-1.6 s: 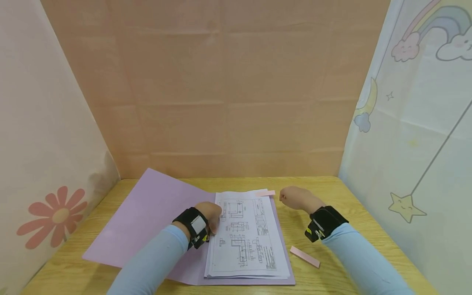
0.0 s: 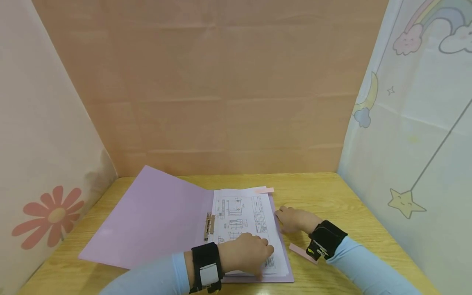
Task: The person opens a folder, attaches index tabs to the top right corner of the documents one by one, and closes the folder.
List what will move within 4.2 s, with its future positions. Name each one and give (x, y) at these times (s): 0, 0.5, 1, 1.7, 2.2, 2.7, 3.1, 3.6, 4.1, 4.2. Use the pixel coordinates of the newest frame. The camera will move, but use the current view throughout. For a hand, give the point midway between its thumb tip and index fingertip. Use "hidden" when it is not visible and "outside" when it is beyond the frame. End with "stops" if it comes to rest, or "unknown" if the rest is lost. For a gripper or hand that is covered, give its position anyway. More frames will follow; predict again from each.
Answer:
white drawing sheet with pink tab: (245, 227) (245, 227) (245, 226) (239, 204) (190, 222) (191, 244) stops
left hand: (269, 272) (267, 271) (277, 256) (225, 239) (179, 259) unknown

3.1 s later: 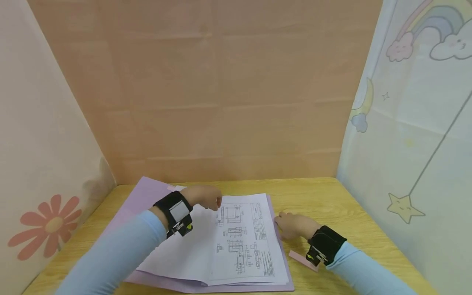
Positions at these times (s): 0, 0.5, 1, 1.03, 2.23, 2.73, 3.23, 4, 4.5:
pad of pink index tabs: (302, 260) (302, 260) (302, 260) (302, 260) (302, 260) (305, 261) (303, 256) (244, 195) (248, 211)
left hand: (220, 214) (217, 225) (220, 226) (220, 225) (215, 251) stops
right hand: (283, 234) (284, 234) (284, 234) (284, 234) (284, 228) (301, 259) (300, 255) (247, 201) (250, 214)

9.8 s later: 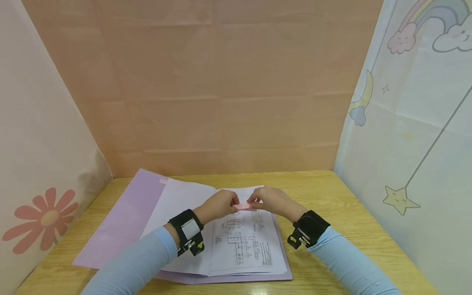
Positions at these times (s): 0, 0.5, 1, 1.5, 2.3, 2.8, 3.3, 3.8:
single pink index tab: hidden hidden hidden (245, 204) (245, 200) (245, 196) (243, 194) (251, 162)
right hand: (254, 209) (253, 209) (254, 208) (255, 208) (255, 202) (250, 198) (247, 195) (261, 166)

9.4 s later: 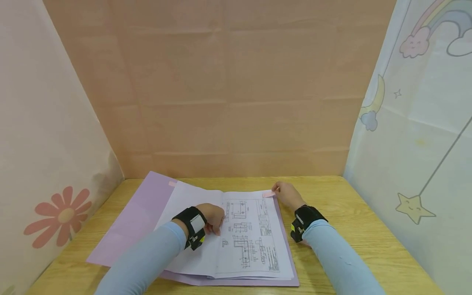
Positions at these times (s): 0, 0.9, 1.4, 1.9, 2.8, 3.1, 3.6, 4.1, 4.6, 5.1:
left hand: (220, 236) (220, 235) (235, 220) (272, 195) (256, 198) (269, 196) (264, 203) (255, 204) (266, 202) (264, 204)
right hand: (279, 193) (271, 202) stops

